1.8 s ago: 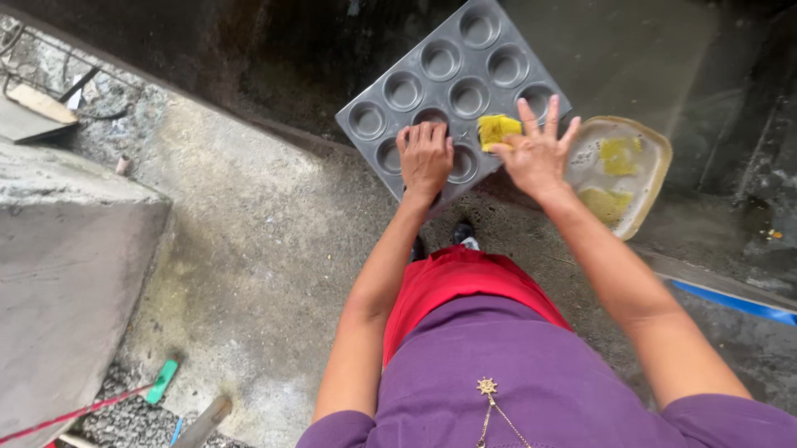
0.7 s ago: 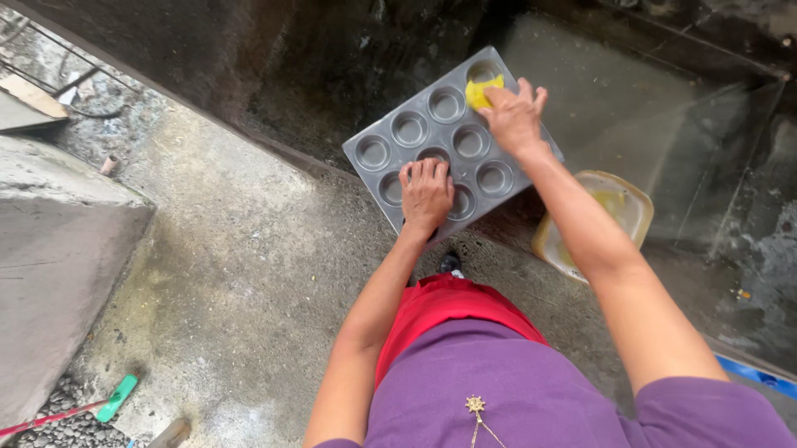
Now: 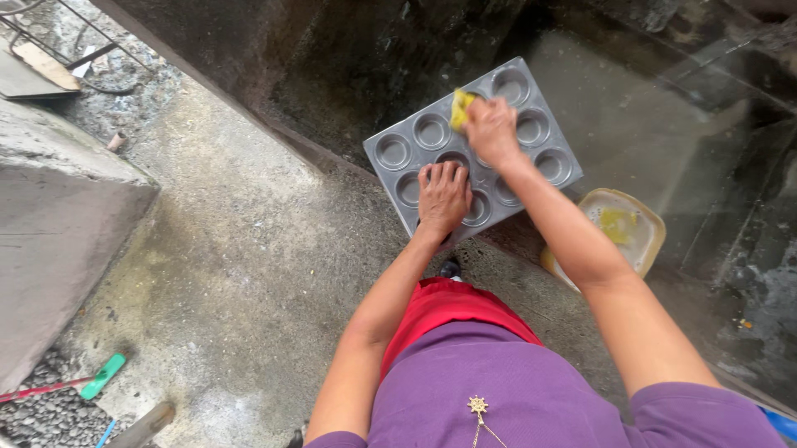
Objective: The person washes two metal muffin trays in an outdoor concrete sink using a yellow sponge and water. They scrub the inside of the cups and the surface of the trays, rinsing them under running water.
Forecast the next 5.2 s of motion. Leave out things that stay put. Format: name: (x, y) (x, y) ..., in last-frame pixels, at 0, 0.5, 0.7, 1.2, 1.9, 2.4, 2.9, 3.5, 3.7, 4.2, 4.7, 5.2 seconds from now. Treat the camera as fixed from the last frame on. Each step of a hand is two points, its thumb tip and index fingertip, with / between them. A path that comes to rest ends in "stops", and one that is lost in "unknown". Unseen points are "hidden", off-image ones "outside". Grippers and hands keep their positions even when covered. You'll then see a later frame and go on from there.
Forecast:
metal muffin tray: (471, 152) (473, 157) (469, 159) (480, 151) (478, 147) (501, 113) (416, 34) (445, 1) (419, 42) stops
metal muffin tray: hidden hidden hidden hidden hidden (467, 172) (467, 172) (467, 172) (468, 147) (458, 142) (466, 137) (467, 140)
bright yellow sponge: (463, 109) (439, 132) (422, 135) (387, 149) (634, 224) (614, 221) (598, 223) (566, 121) (536, 99) (488, 118) (480, 124) (445, 152)
left hand: (467, 184)/(463, 172) (470, 188)/(463, 169) (467, 187)/(460, 167) (406, 199)/(381, 182) (407, 180)/(392, 161) (399, 162)/(400, 165) (364, 77)/(357, 67) (383, 60)/(354, 39) (417, 131)/(406, 98) (424, 190)/(366, 165) (431, 201)/(371, 167) (431, 203)/(372, 170)
right hand: (472, 119)/(477, 106) (437, 141)/(447, 129) (414, 148)/(420, 133) (395, 158)/(389, 149) (626, 234)/(634, 227) (610, 227)/(617, 224) (612, 228)/(616, 212) (554, 149)/(565, 140) (519, 127)/(529, 118) (494, 131)/(499, 121) (470, 147)/(481, 132) (436, 163)/(445, 155)

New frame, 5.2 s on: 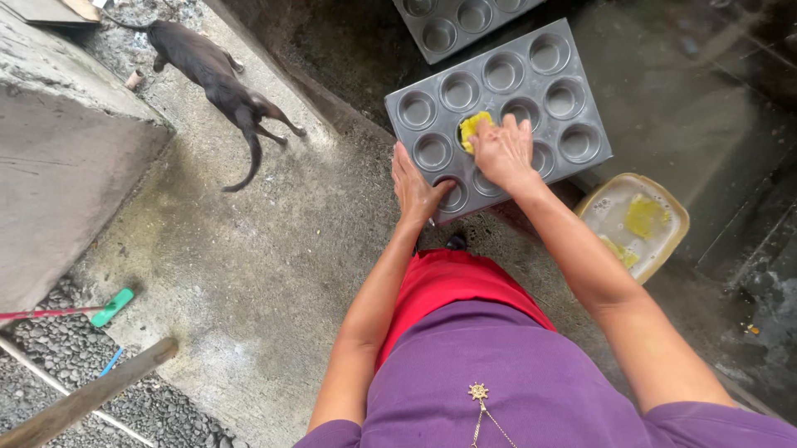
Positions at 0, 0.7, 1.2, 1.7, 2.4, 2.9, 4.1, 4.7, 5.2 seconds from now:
bright yellow sponge: (474, 131) (431, 140) (453, 195) (498, 169) (590, 131) (563, 102) (520, 62) (488, 73) (458, 85)
left hand: (454, 183)/(396, 143) (427, 185)/(401, 147) (416, 165)/(413, 140) (496, 141)/(506, 134) (499, 145)/(506, 133) (500, 141)/(504, 132) (500, 144)/(501, 133) (500, 148)/(501, 132) (502, 150)/(500, 143)
right hand: (464, 141)/(474, 134) (432, 174)/(431, 151) (464, 210)/(463, 201) (494, 198)/(506, 183) (575, 147)/(593, 140) (551, 126)/(559, 114) (526, 71)/(534, 62) (487, 89)/(491, 78) (450, 103)/(457, 92)

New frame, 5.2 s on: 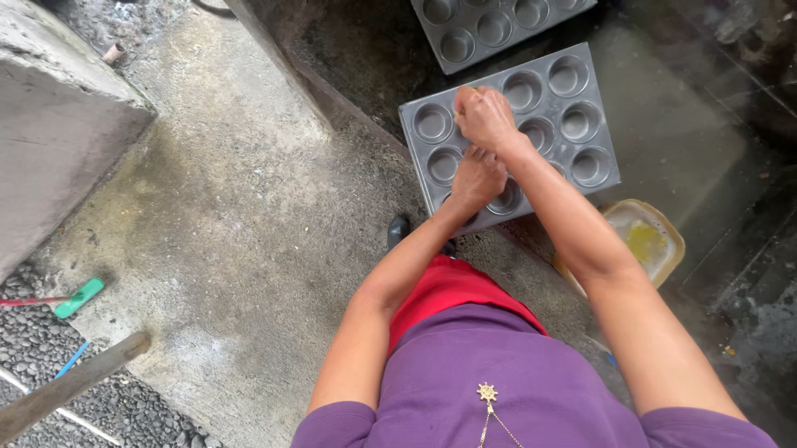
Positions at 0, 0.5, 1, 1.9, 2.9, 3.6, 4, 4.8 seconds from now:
metal muffin tray: (511, 142) (512, 138) (527, 150) hidden (514, 139) (522, 145) (540, 142) (509, 57)
bright yellow sponge: (463, 102) (355, 190) (355, 190) (387, 211) (426, 135) (616, 205) (605, 213) (605, 213)
dull yellow scouring pad: (617, 281) (617, 281) (617, 281) (617, 281) (617, 281) (617, 281) (617, 281) (650, 230)
left hand: (501, 168)/(499, 161) (394, 169)/(381, 157) (364, 231)/(362, 225) (294, 208)/(294, 202) (435, 182)/(409, 159) (409, 168)/(396, 169) (426, 174)/(423, 145) (409, 105)/(405, 81)
right hand: (455, 120)/(462, 109) (437, 130)/(435, 125) (403, 184)/(402, 164) (391, 216)/(393, 207) (418, 145)/(422, 127) (598, 211)/(609, 207) (601, 256)/(602, 246) (606, 255)/(612, 239)

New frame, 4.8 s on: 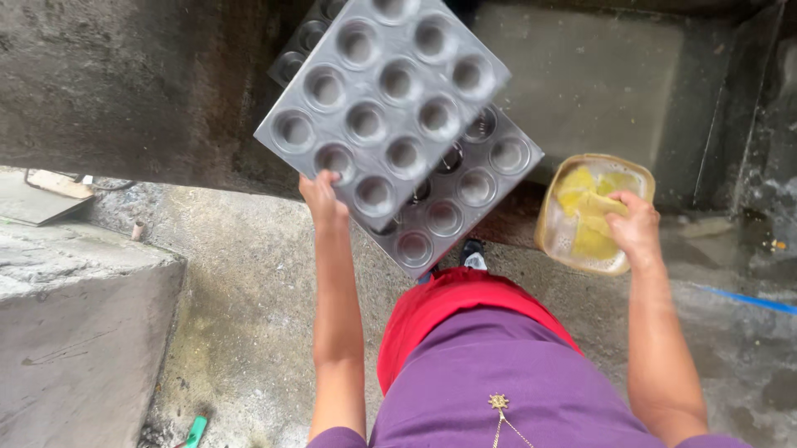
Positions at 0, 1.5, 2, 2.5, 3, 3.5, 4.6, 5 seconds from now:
metal muffin tray: (381, 100) (349, 87) stops
metal muffin tray: (463, 189) (431, 147) (429, 157) (430, 156) (438, 152) (441, 160) (435, 150) (438, 154)
dull yellow scouring pad: (603, 208) (438, 120) (428, 154) (397, 194) (368, 230) (398, 258) (483, 174) (514, 151)
left hand: (336, 173)/(323, 154) (451, 191)/(425, 152) (445, 195)/(407, 154) (420, 228)/(363, 215) (417, 224)/(371, 210) (383, 237)/(356, 208) (448, 187)/(444, 167) (450, 189)/(448, 167)
right hand: (613, 215)/(612, 195) (459, 137)/(459, 128) (436, 165)/(435, 150) (412, 192)/(415, 175) (390, 226)/(390, 209) (427, 259)/(427, 244) (484, 197)/(486, 174) (517, 148)/(522, 138)

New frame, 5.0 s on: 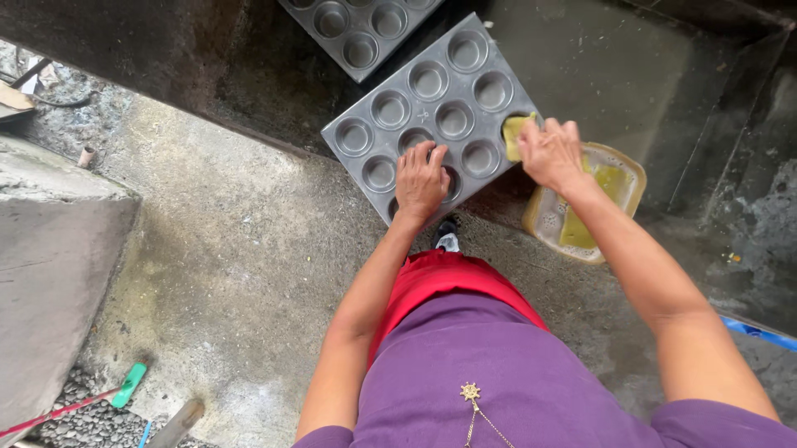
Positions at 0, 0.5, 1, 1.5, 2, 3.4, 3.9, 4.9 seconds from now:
metal muffin tray: (436, 131) (436, 131) (434, 130) (433, 130) (431, 125) (441, 121) (447, 119) (457, 97)
bright yellow sponge: (570, 179) (570, 179) (570, 179) (570, 179) (570, 179) (570, 179) (570, 179) (587, 169)
dull yellow scouring pad: (518, 134) (505, 72) (474, 34) (444, 57) (433, 57) (365, 125) (390, 155) hidden
left hand: (441, 169)/(443, 146) (443, 171)/(445, 148) (441, 171)/(443, 148) (441, 171)/(442, 147) (444, 169)/(443, 148) (381, 177)/(362, 180) (374, 175)/(364, 184) (346, 148)/(349, 139)
right hand: (513, 140)/(519, 130) (512, 72)/(506, 68) (463, 67)/(470, 45) (457, 62)/(448, 54) (423, 101)/(431, 84) (362, 139)/(357, 132) (405, 160)/(402, 157) (580, 171)/(576, 155)

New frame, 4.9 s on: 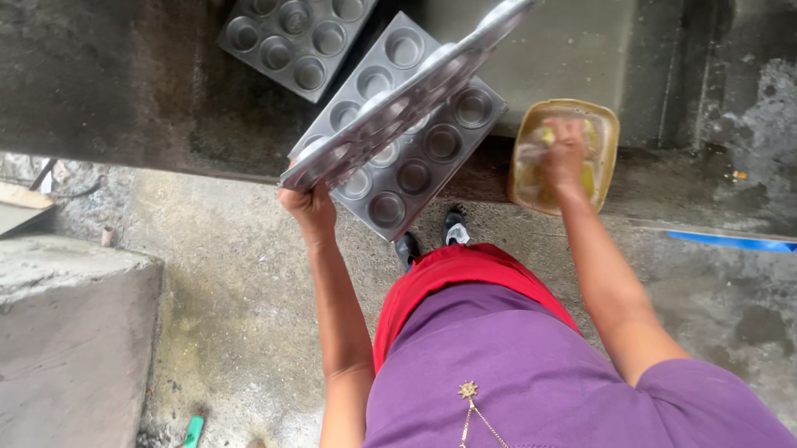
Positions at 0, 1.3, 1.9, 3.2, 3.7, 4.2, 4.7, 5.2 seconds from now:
metal muffin tray: (405, 100) (317, 47) stops
metal muffin tray: (417, 147) (408, 111) (404, 121) (396, 131) (403, 131) stops
bright yellow sponge: (554, 137) (460, 72) (429, 102) (367, 170) (361, 182) (415, 197) (421, 172) (453, 153)
left hand: (316, 169)/(316, 161) (404, 123)/(384, 91) (413, 150)/(386, 121) (391, 198)/(331, 190) (382, 207)/(334, 187) (357, 174)/(315, 168) stops
right hand: (549, 140)/(541, 126) (454, 89)/(461, 74) (432, 116)/(436, 106) (375, 175)/(377, 168) (372, 197)/(366, 185) (415, 204)/(410, 197) (433, 185)/(430, 175) (470, 156)/(456, 144)

